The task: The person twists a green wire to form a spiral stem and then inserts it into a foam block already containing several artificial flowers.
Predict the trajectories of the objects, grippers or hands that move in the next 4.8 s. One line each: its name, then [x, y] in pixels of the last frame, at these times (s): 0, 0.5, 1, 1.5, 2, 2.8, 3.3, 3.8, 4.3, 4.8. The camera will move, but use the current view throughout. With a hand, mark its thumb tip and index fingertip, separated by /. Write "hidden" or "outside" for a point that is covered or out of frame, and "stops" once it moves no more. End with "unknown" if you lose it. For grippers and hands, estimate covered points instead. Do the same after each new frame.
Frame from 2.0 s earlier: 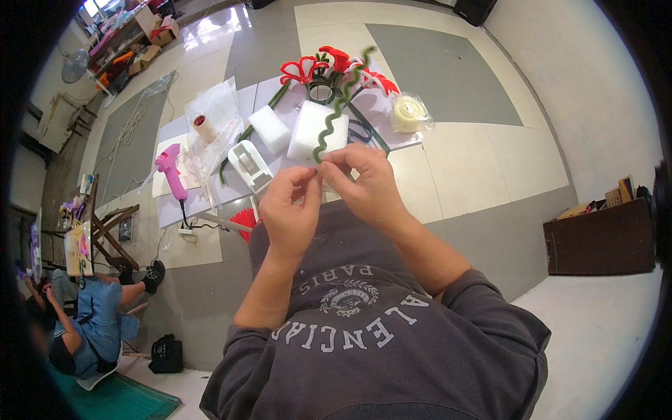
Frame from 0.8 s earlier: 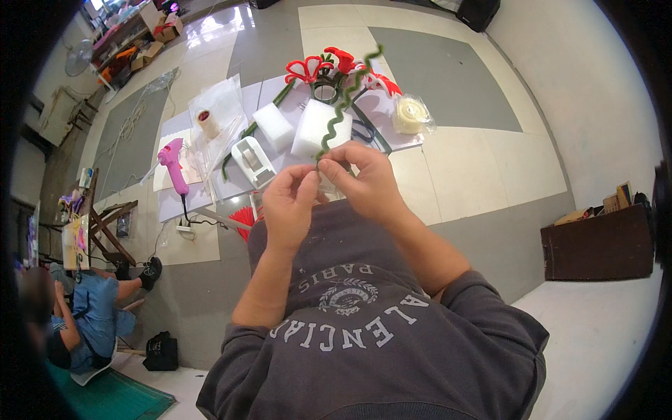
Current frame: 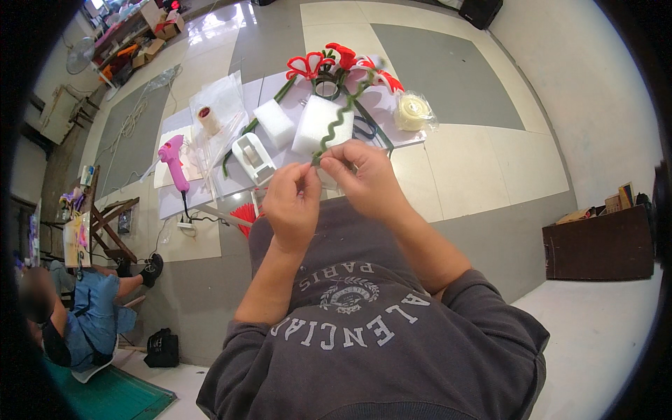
green spiral wire stem: [340, 117] [308, 119] [330, 105] [345, 106] [365, 114] [310, 102] [333, 101] [345, 109] [261, 121] [305, 102]
green floral tape strip: [378, 130] [377, 130] [378, 130] [378, 131] [378, 130] [376, 130] [377, 129] [374, 127] [364, 113] [379, 136]
left hand: [311, 170]/[304, 165] [305, 169]/[317, 169] [312, 168]/[308, 161] [306, 167]/[317, 162] [319, 167]/[317, 157] [313, 167]/[323, 163] [314, 163]/[310, 157] [315, 167]/[321, 166] [265, 155]/[273, 157] [289, 163]/[289, 162]
right hand: [326, 164]/[326, 160] [322, 161]/[320, 159] [324, 166]/[325, 158] [323, 165]/[323, 159] [329, 158]/[329, 158] [329, 159]/[327, 152] [327, 158]/[328, 154] [327, 159]/[328, 155] [357, 134]/[357, 134] [307, 158]/[308, 152]

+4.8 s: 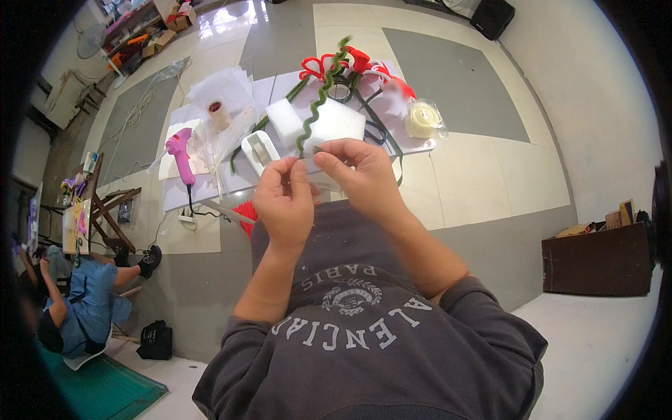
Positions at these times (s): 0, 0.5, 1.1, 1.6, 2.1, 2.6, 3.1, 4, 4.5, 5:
green spiral wire stem: [319, 103] [347, 114] [329, 113] [262, 146] [264, 131] [325, 126] [340, 123] [337, 112] [290, 115] [317, 116]
green floral tape strip: [391, 142] [388, 137] [379, 126] [376, 130] [373, 121] [369, 112] stops
left hand: [300, 163]/[299, 163] [309, 167]/[317, 168] [300, 173]/[307, 175] [240, 204]/[241, 208] [249, 188]/[254, 191] [287, 179]/[288, 179] [311, 190]/[306, 186] [313, 181]/[309, 179] [313, 176]/[305, 171] [330, 180]/[316, 165]
right hand: [319, 160]/[319, 154] [321, 160]/[320, 165] [339, 152]/[334, 146] [342, 74]/[339, 63] [283, 91]/[286, 90] [305, 173]/[303, 161] [320, 180]/[320, 171] [320, 175]/[319, 167] [324, 198]/[313, 177] [331, 202]/[327, 193]

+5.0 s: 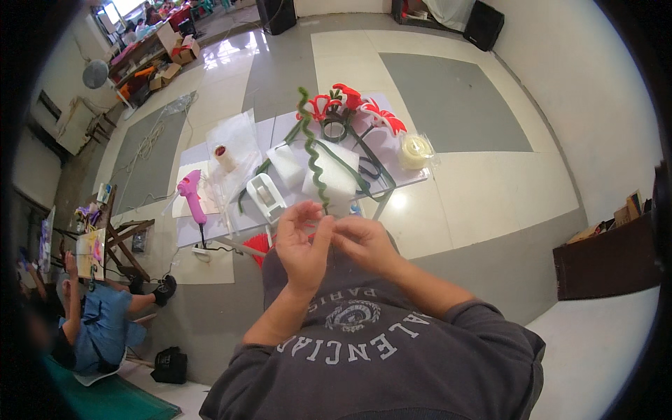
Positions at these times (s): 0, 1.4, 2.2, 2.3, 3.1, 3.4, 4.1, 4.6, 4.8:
green spiral wire stem: [313, 160] [330, 137] [438, 86] [443, 89] [427, 86] [341, 91] [346, 76] [352, 61] [360, 38]
white foam block with red flowers: [331, 172] [328, 172] [323, 171] [322, 169] [283, 159] [285, 154] [299, 154] [315, 164] [315, 176]
left hand: [327, 219]/[314, 206] [319, 164]/[293, 163] [312, 163]/[313, 164] [310, 163]/[310, 163] [259, 163]/[268, 155] [270, 175]/[259, 155] [294, 182]/[267, 153] [314, 185]/[280, 153] [313, 190]/[280, 155]
right hand: [331, 238]/[328, 229] [360, 195]/[359, 192] [394, 146]/[394, 142] [395, 147]/[394, 144] [389, 128]/[385, 127] [344, 110]/[346, 113] [328, 115]/[323, 118] [339, 138]/[335, 124] [330, 155]/[331, 134]

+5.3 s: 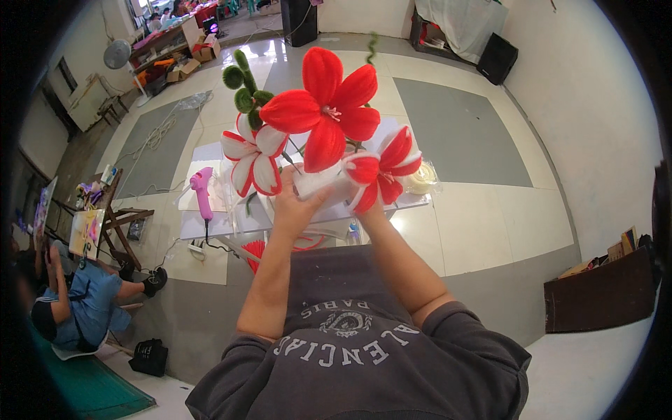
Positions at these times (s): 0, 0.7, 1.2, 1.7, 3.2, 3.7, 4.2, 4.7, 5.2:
green spiral wire stem: [371, 58] [404, 53] [387, 54] [371, 45] [370, 48] [369, 48] [368, 48] [366, 49] [354, 55]
right hand: [347, 168]/[345, 155] [375, 109]/[371, 103] [361, 113]/[354, 108] [350, 119]/[342, 114] [349, 121]/[342, 116] [349, 119]/[343, 112] [347, 121]/[341, 112] [347, 122]/[341, 112] [344, 132]/[338, 123]

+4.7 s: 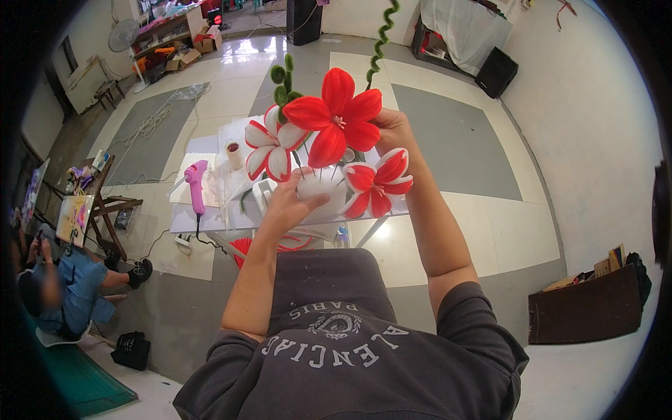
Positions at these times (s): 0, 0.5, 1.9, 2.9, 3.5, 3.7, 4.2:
green spiral wire stem: [378, 54] [365, 58] [366, 76] [360, 75] [362, 77] [352, 68] [341, 64]
right hand: [351, 125]/[346, 115] [347, 135]/[341, 125] [336, 161]/[335, 158] [336, 167]/[335, 158] [338, 164]/[335, 151] [338, 161]/[335, 149] [337, 167]/[327, 156]

